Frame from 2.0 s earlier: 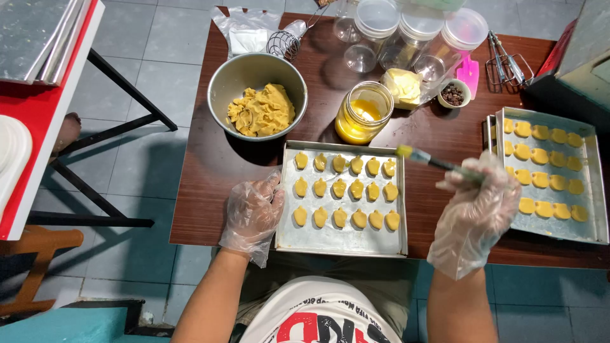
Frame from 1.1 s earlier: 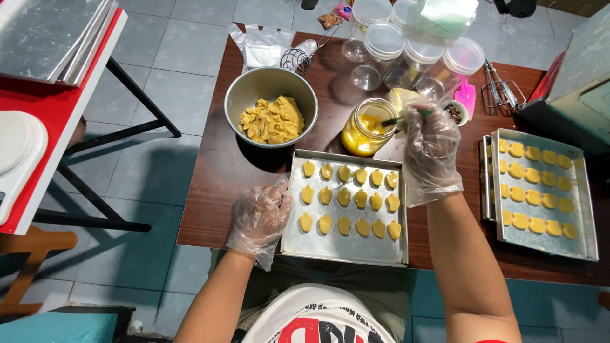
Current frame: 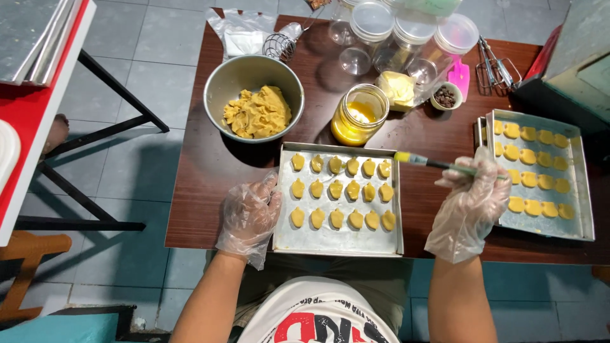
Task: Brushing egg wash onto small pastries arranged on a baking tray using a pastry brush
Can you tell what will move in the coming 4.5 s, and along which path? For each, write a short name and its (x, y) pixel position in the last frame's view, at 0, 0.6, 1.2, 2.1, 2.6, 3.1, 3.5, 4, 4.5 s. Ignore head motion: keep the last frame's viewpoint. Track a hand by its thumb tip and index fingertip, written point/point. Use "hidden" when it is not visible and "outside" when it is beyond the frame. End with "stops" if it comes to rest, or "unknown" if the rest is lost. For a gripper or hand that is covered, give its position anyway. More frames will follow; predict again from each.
green-handled pastry brush: (448, 167) (427, 188) (441, 192) (428, 197) (436, 197) (427, 205) (433, 208) (424, 212) (424, 211)
right hand: (488, 162)/(472, 162) (454, 178)/(450, 180) (471, 186)/(465, 184) (458, 192)/(448, 189) (461, 198)/(449, 194) (447, 208)/(441, 205) (458, 213)/(449, 206) (446, 213)/(437, 210) (450, 213)/(440, 205)

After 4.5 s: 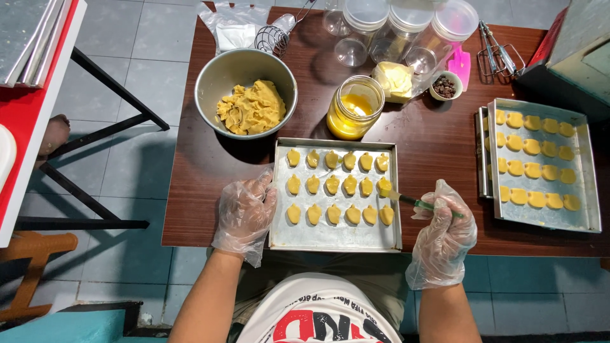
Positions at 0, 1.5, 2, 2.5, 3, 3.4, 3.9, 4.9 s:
green-handled pastry brush: (422, 204) (429, 194) (433, 202) (390, 211) (382, 186) (375, 98) (378, 101) (405, 99)
right hand: (449, 206)/(438, 198) (458, 192)/(452, 187) (463, 199)/(454, 194) (422, 205)/(416, 204) (407, 194)/(385, 199) (375, 75)/(377, 73) (390, 83)/(384, 78) (452, 95)/(447, 81)

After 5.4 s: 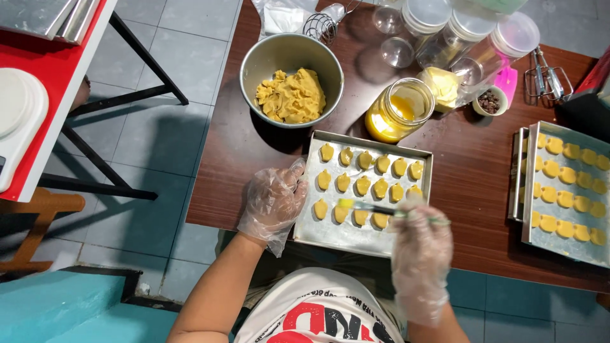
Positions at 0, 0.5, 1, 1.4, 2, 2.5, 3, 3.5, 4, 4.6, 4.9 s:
green-handled pastry brush: (392, 212) (362, 217) (366, 217) (380, 219) (358, 221) (378, 224) (358, 225) (378, 228) (356, 220) (378, 228) (367, 219)
right hand: (416, 214)/(418, 210) (375, 224)/(378, 219) (380, 223)/(381, 220) (396, 226)/(400, 224) (370, 226)/(373, 221) (395, 231)/(399, 228) (372, 231)/(374, 226) (393, 235)/(398, 233) (368, 229)/(372, 225) (394, 236)/(397, 233) (383, 230)/(384, 225)

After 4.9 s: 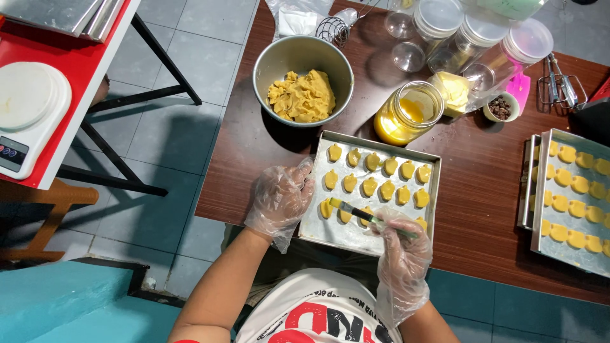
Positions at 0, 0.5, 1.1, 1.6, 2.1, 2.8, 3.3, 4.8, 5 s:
green-handled pastry brush: (373, 219) (359, 219) (391, 220) (360, 222) (375, 221) (362, 222) (380, 227) (388, 227) (375, 222)
right hand: (388, 230)/(390, 226) (372, 228)/(373, 224) (407, 230)/(409, 227) (373, 231)/(375, 227) (388, 231)/(391, 225) (375, 230)/(378, 226) (395, 239)/(399, 234) (406, 239)/(411, 235) (390, 232)/(393, 227)

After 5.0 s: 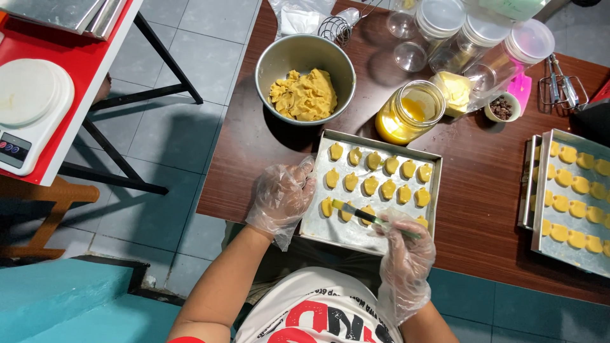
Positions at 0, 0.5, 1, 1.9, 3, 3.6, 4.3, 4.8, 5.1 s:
green-handled pastry brush: (376, 220) (365, 214) (390, 220) (380, 222) (374, 231) (368, 226) (403, 237) (376, 220) (368, 217)
right hand: (391, 230)/(394, 226) (381, 224)/(383, 219) (404, 229)/(410, 228) (393, 230)/(396, 226) (390, 240)/(391, 234) (383, 237)/(387, 233) (416, 248)/(423, 246) (390, 230)/(391, 227) (380, 227)/(383, 221)

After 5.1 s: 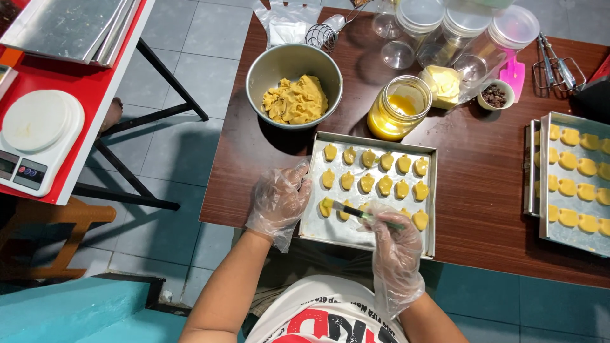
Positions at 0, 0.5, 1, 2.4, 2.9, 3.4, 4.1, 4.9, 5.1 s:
green-handled pastry brush: (363, 214) (382, 218) (358, 218) (379, 215) (360, 218) (374, 218) (356, 216) (364, 223) (360, 223)
right hand: (376, 223)/(377, 217) (399, 230)/(402, 225) (372, 228)/(373, 222) (397, 223)/(398, 220) (378, 225)/(376, 220) (392, 228)/(391, 224) (375, 224)/(375, 219) (383, 232)/(383, 228) (379, 230)/(378, 226)

